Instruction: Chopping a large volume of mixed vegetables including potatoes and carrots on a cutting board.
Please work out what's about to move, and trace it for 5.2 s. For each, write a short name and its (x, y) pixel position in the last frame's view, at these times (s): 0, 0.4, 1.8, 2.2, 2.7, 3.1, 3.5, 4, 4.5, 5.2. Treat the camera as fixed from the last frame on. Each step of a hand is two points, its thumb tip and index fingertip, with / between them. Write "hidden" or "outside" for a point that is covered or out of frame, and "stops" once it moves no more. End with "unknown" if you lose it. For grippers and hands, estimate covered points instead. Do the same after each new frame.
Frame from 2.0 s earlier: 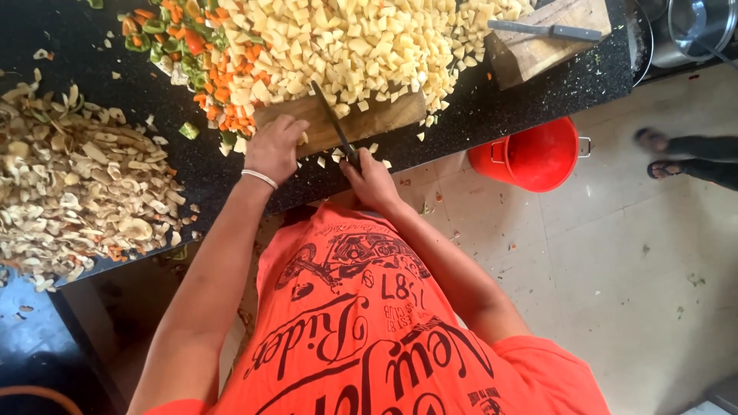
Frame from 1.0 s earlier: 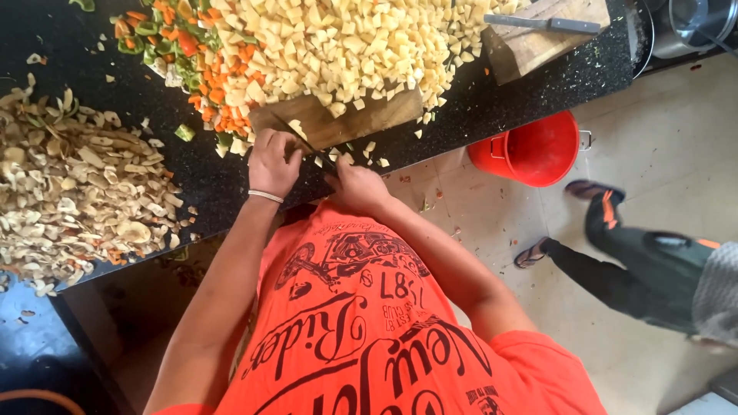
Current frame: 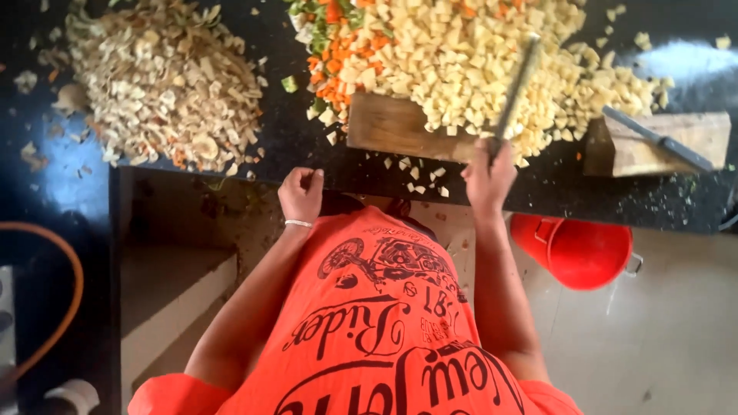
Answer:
dark-handled chopping knife: (510, 101) (419, 144) (496, 99) (452, 124) (452, 126) (472, 119) (466, 107) (416, 142) (478, 93) (480, 55)
handful of potato cubes: (417, 176) (417, 176) (417, 176) (417, 176) (417, 176) (417, 176) (417, 176) (417, 176) (417, 176) (385, 160)
left hand: (319, 170)/(314, 176) (311, 177)/(311, 179) (302, 168)/(310, 172) (309, 169)/(313, 170) (296, 187)/(298, 197) (264, 251)/(265, 269) (279, 226)/(269, 227) (280, 240)/(261, 233) (287, 218)/(278, 212) (346, 190)/(357, 198)
right hand: (472, 146)/(473, 146) (423, 167)/(433, 170) (482, 144)/(490, 149) (448, 160)/(454, 164) (444, 160)/(452, 161) (456, 157)/(470, 150) (467, 144)/(475, 133) (429, 166)/(438, 160) (469, 117)/(488, 113) (382, 183)/(401, 160)

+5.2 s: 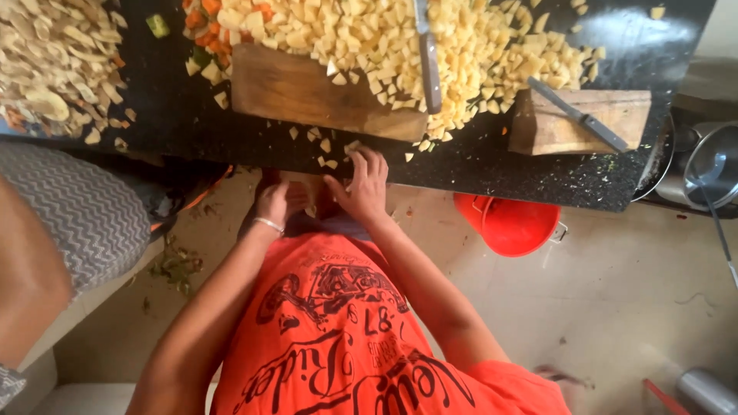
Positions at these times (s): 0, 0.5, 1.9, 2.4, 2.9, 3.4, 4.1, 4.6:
dark-handled chopping knife: (426, 40) (426, 40) (426, 40) (426, 40) (426, 40) (436, 46) (421, 71) (388, 94)
handful of potato cubes: (327, 150) hidden (307, 195) hidden hidden hidden hidden hidden
left hand: (286, 177)/(300, 183) (299, 162)/(316, 155) (308, 177)/(314, 182) outside (220, 219)/(218, 231) (229, 182)/(215, 185) (149, 179)/(148, 183) (121, 182)/(127, 181)
right hand: (325, 177)/(345, 150) (283, 142)/(297, 117) (434, 144)/(439, 140) (398, 173)/(406, 164) (439, 114)/(454, 104) (430, 111)/(452, 85) (397, 140)/(419, 130) (362, 148)/(375, 145)

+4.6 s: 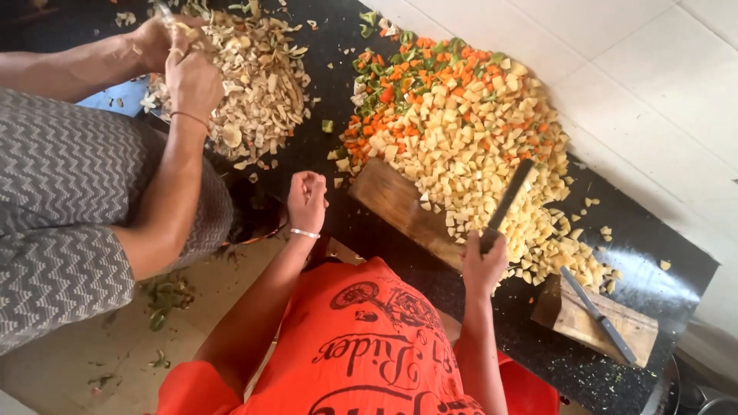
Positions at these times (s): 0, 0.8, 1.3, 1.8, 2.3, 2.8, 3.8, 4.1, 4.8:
dark-handled chopping knife: (505, 205) (488, 206) stops
left hand: (320, 176)/(318, 178) (254, 123)/(259, 126) (263, 128)/(269, 131) (261, 127)/(268, 130) (254, 128)/(258, 130) (238, 106)/(243, 111) (229, 97)/(237, 98) (228, 99)/(236, 98) (230, 101)/(245, 102)

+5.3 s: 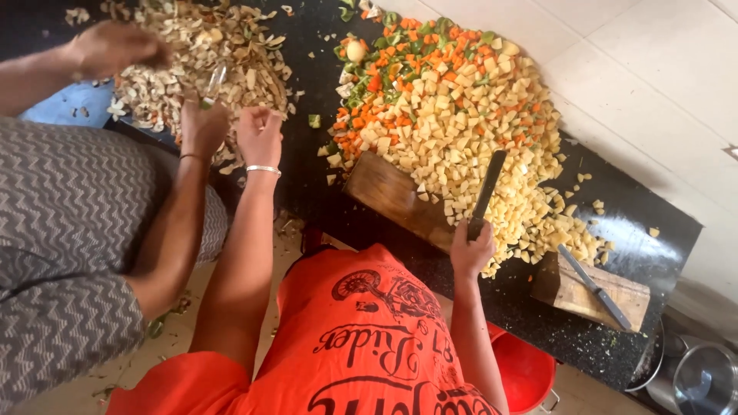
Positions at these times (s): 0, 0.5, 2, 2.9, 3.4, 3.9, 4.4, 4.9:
dark-handled chopping knife: (485, 194) (490, 196) (433, 206) (436, 223) (423, 217) (423, 219) (434, 219) (426, 209)
peeled potato: (355, 50) (355, 50) (430, 200) (433, 210) (426, 212) (425, 212) (426, 218) (418, 217)
left hand: (274, 111)/(267, 112) (363, 55)/(362, 29) (416, 203)/(416, 192) (425, 215)/(431, 204) (418, 214)/(416, 209) (414, 212)/(420, 204) (418, 222)/(423, 212) (412, 223)/(422, 208)
right hand: (464, 219)/(471, 223) (469, 214)/(478, 219) (422, 238)/(431, 244) (425, 254)/(435, 260) (417, 249)/(428, 253) (415, 251)/(426, 254) (424, 251)/(435, 256) (418, 241)/(430, 246)

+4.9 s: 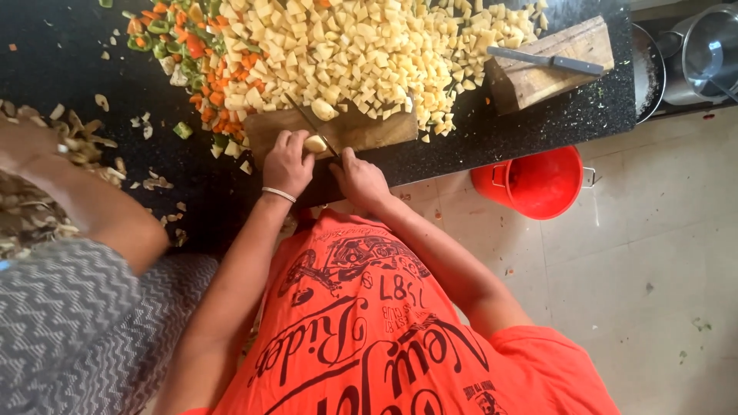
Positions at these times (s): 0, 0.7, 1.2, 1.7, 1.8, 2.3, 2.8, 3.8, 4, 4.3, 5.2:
dark-handled chopping knife: (316, 130) (336, 144) (320, 152) (329, 165) (324, 167) (334, 158) (334, 154) (311, 134) (317, 144) (320, 154) (313, 149)
peeled potato: (315, 144) (310, 137) (312, 136) (327, 133) (327, 133) (327, 133) (327, 133) hidden hidden hidden hidden
peeled potato half: (324, 110) (324, 110) (324, 110) (325, 106) hidden hidden hidden (299, 131) (303, 129) (306, 137) (301, 135)
left hand: (312, 155)/(307, 134) (311, 148)/(304, 139) (307, 143)/(304, 138) (319, 113)/(317, 109) (334, 114)/(323, 102) (322, 113)/(316, 92) (310, 106)/(296, 100) (302, 144)/(297, 135) (304, 141)/(297, 136) (304, 147)/(303, 131) (297, 156)/(302, 131)
right hand: (332, 167)/(348, 162) (342, 189)/(359, 181) (339, 186)/(351, 179) (336, 184)/(349, 176) (329, 182)/(342, 175) (348, 178)/(360, 172) (355, 182)/(367, 175) (329, 172)/(345, 167) (335, 182)/(348, 173) stops

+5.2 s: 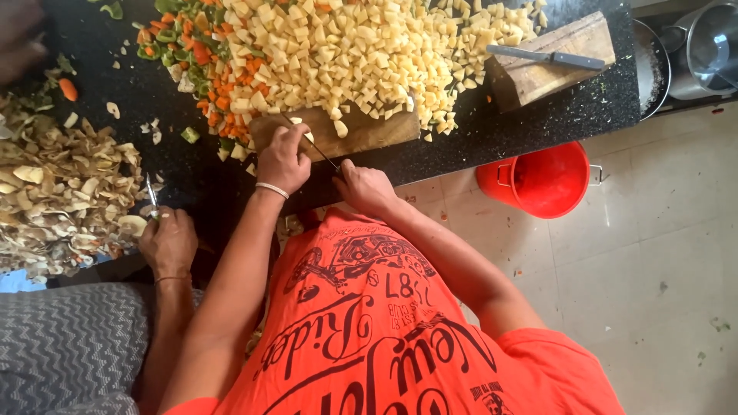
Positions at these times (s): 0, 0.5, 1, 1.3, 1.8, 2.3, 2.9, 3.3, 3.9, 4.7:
dark-handled chopping knife: (315, 146) (319, 153) (327, 134) (329, 134) (311, 126) (317, 125) (315, 127) (341, 143) (335, 149) (329, 142)
peeled potato half: (302, 133) (303, 137) (313, 142) (315, 143) (309, 142) (318, 141) (323, 143) (315, 143) (319, 137) (315, 129)
left hand: (299, 154)/(304, 129) (303, 151)/(294, 122) (305, 147)/(309, 138) (312, 151)/(306, 135) (305, 157)/(302, 128) (315, 154)/(309, 138) (319, 155)/(314, 142) (321, 151)/(313, 141) (313, 142)/(309, 138) (310, 137)/(306, 114)
right hand: (336, 181)/(350, 175) (335, 180)/(350, 173) (339, 175)/(354, 169) (339, 175)/(355, 170) (327, 166)/(343, 158) (330, 169)/(346, 161) (331, 167)/(346, 161) (348, 175)/(362, 170) (352, 175)/(364, 168) (344, 175)/(360, 169)

